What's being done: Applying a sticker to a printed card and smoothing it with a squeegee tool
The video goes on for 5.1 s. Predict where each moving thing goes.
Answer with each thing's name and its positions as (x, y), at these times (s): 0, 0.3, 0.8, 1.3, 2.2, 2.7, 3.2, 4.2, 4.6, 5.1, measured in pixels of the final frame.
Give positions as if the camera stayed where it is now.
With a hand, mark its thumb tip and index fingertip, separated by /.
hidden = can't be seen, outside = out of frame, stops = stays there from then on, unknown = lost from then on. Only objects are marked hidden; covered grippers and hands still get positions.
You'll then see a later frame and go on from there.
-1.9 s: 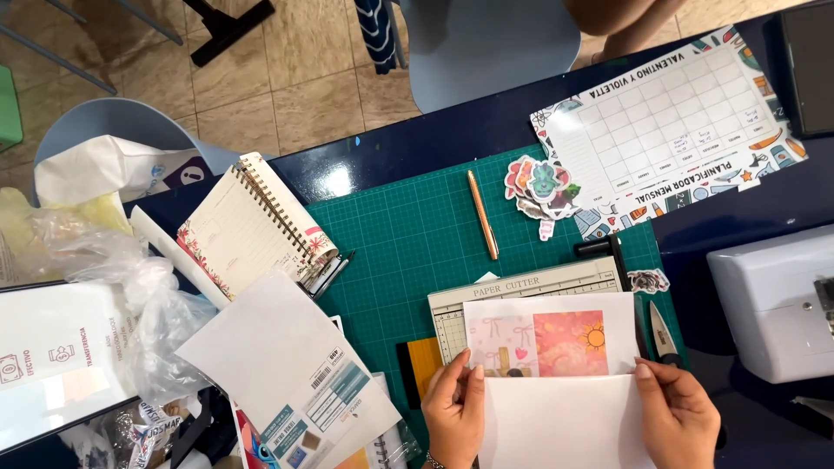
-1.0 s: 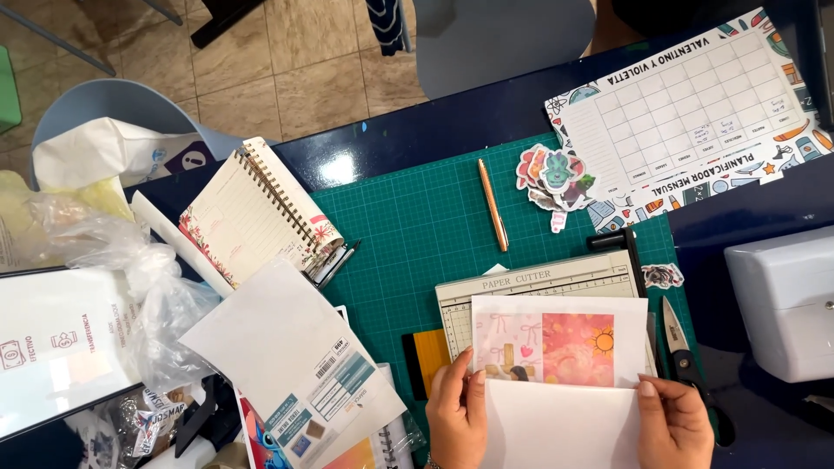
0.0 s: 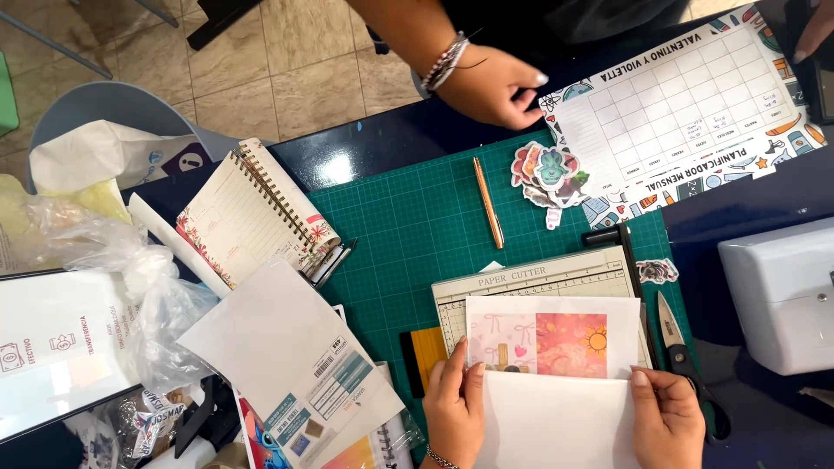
glossy white sticker backing sheet: (559, 422) (558, 422) (559, 422) (559, 423) (562, 423) (564, 423) (563, 424) (561, 430) (559, 433) (547, 435)
right hand: (641, 375)/(641, 375) (641, 375)/(639, 374) (640, 373)/(640, 374) (638, 371)/(637, 372) (638, 368)/(638, 369) (638, 368)/(637, 369) (640, 367)/(639, 368) (635, 367)/(642, 360) (638, 367)/(645, 358) (589, 367)/(587, 349)

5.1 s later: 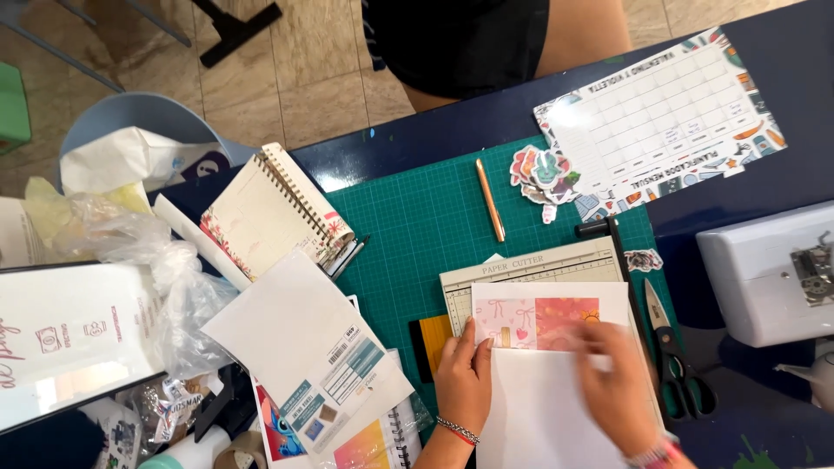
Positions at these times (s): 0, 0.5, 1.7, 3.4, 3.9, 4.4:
glossy white sticker backing sheet: (543, 410) (540, 406) (553, 414) hidden hidden (271, 379)
left hand: (486, 344)/(472, 320) (485, 342)/(473, 319) (473, 381)/(493, 361) unknown
right hand: (580, 345)/(577, 328) (523, 292)/(496, 282) (559, 293)/(545, 295) (551, 280)/(542, 278) (530, 349)/(532, 348) (434, 362)/(411, 321)

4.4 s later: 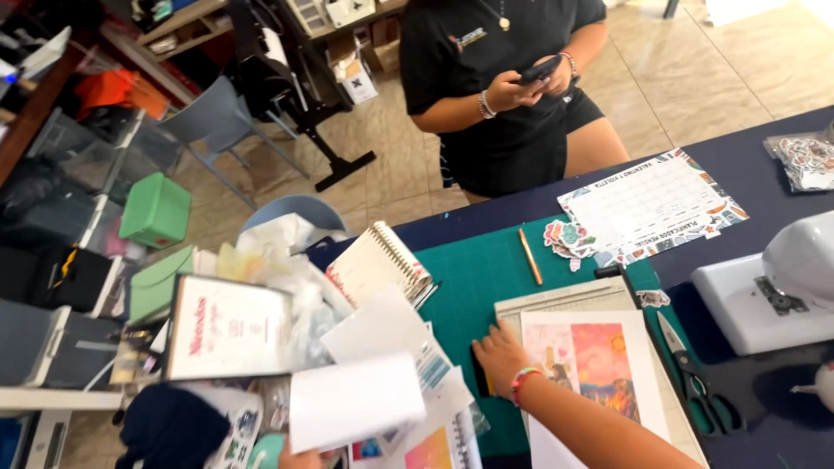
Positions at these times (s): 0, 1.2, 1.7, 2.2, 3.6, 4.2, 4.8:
glossy white sticker backing sheet: (356, 401) (391, 375) stops
yellow squeegee with black felt edge: (485, 370) (537, 330) (547, 396) outside hidden (626, 354) outside
left hand: (313, 419)/(318, 425) (512, 321)/(543, 296) (521, 332)/(545, 320) (529, 342)/(540, 336) (584, 333)/(598, 309) (613, 331)/(622, 306) (614, 334)/(622, 310)
right hand: (491, 378)/(474, 341) (551, 335)/(540, 328) (557, 400)/(556, 400) outside outside (631, 350)/(627, 349) outside

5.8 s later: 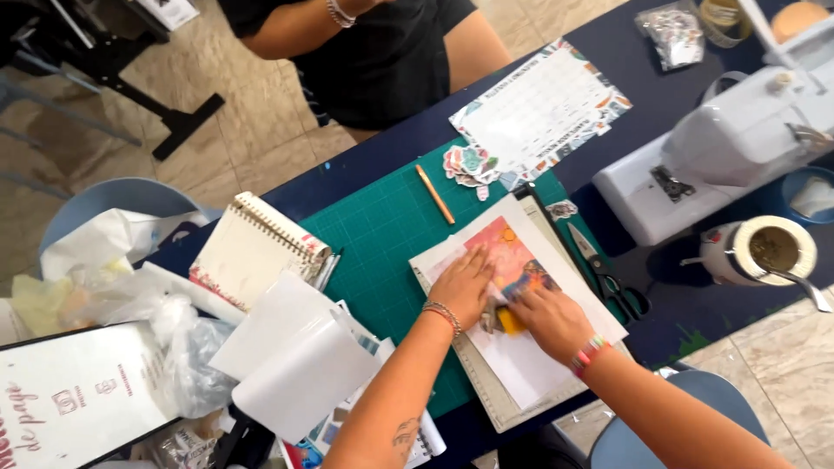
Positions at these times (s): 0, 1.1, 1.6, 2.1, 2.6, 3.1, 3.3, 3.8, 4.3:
printed sheet with two colorful pictures: (519, 300) (519, 300) (519, 300) (524, 304) (528, 337) (535, 347) (538, 344) (523, 343) (520, 346)
yellow squeegee with black felt edge: (509, 319) (590, 388) (479, 353) outside (499, 374) (473, 317) (459, 285) (500, 365) (470, 279)
left hand: (495, 293)/(495, 266) (498, 322)/(496, 264) (495, 319)/(496, 263) (503, 331)/(506, 276) (514, 453)/(519, 399) (516, 444)/(526, 403) (517, 445)/(527, 403) (525, 456)/(525, 405) (522, 454)/(524, 408)
right hand: (521, 317)/(515, 312) (609, 391)/(589, 385) (491, 348)/(490, 350) outside/(580, 461) (519, 382)/(508, 374) (490, 322)/(475, 307) (475, 290)/(464, 279) (515, 358)/(496, 346) (482, 290)/(474, 273)

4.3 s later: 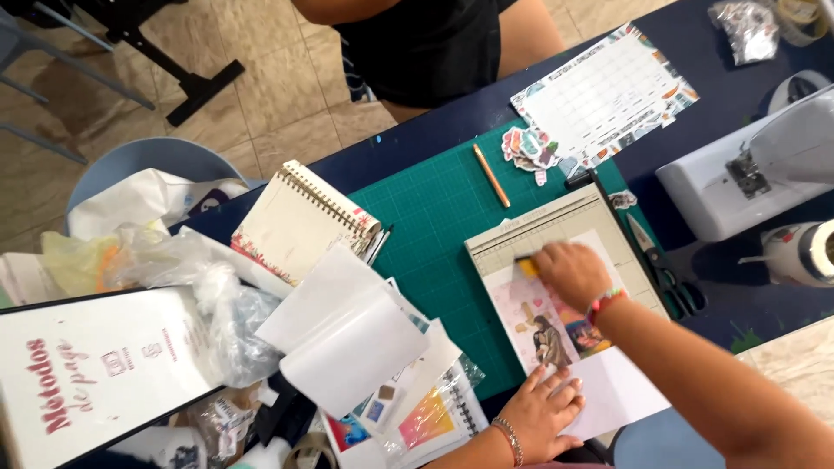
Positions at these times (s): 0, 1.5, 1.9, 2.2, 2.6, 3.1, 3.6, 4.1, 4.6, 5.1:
printed sheet with two colorful pictures: (576, 336) (572, 339) (580, 337) (581, 322) (573, 321) (572, 306) (558, 298) (556, 296) (604, 347) (618, 349)
yellow squeegee with black felt edge: (529, 266) (598, 348) (596, 243) (608, 223) (598, 275) (636, 467) (591, 301) (626, 421) (611, 291) (581, 388)
left hand: (580, 443)/(580, 397) (577, 437)/(581, 398) (580, 437)/(581, 398) (578, 386)/(573, 360) (584, 272)/(588, 240) (576, 283)/(577, 239) (564, 276)/(581, 254) (573, 293)/(581, 248) (605, 268)/(606, 243) (596, 281)/(594, 254)
right hand: (541, 277)/(534, 259) (615, 354)/(605, 338) (617, 247)/(615, 248) (630, 232)/(607, 219) (605, 276)/(594, 268) (652, 457)/(632, 440) (610, 303)/(599, 296) (649, 430)/(628, 419) (631, 303)/(615, 282) (594, 385)/(585, 374)

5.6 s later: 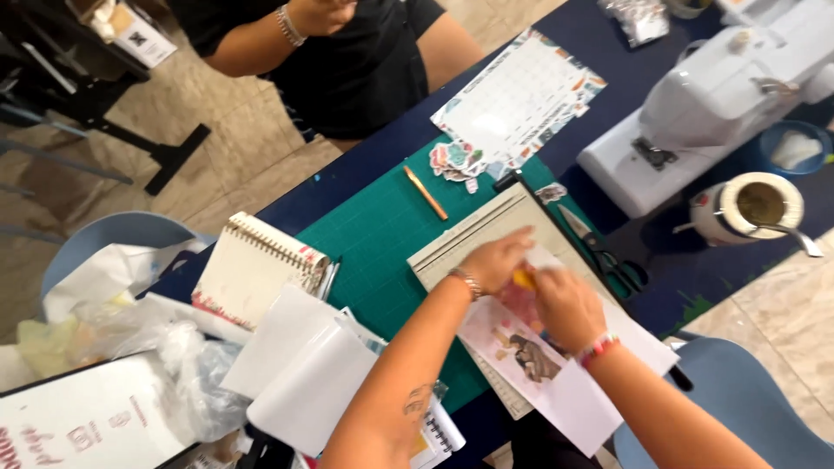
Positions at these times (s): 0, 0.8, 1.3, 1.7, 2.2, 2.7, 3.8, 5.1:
printed sheet with two colorful pictures: (563, 347) (554, 325) stops
yellow squeegee with black felt edge: (524, 279) (541, 275) (480, 383) (479, 380) (477, 377) (514, 301) (546, 305) (526, 372)
left hand: (524, 244)/(531, 232) (533, 250)/(535, 233) (527, 269)/(528, 236) (533, 260)/(528, 236) (530, 257)/(529, 232) (527, 260)/(529, 238) (522, 269)/(528, 241) (536, 431)/(559, 388)
right hand: (534, 296)/(531, 280) (547, 291)/(540, 286) (493, 386)/(489, 381) (506, 293)/(516, 281) (480, 381)/(477, 376) (502, 313)/(525, 285) (532, 315)/(562, 306) (534, 373)/(518, 365)

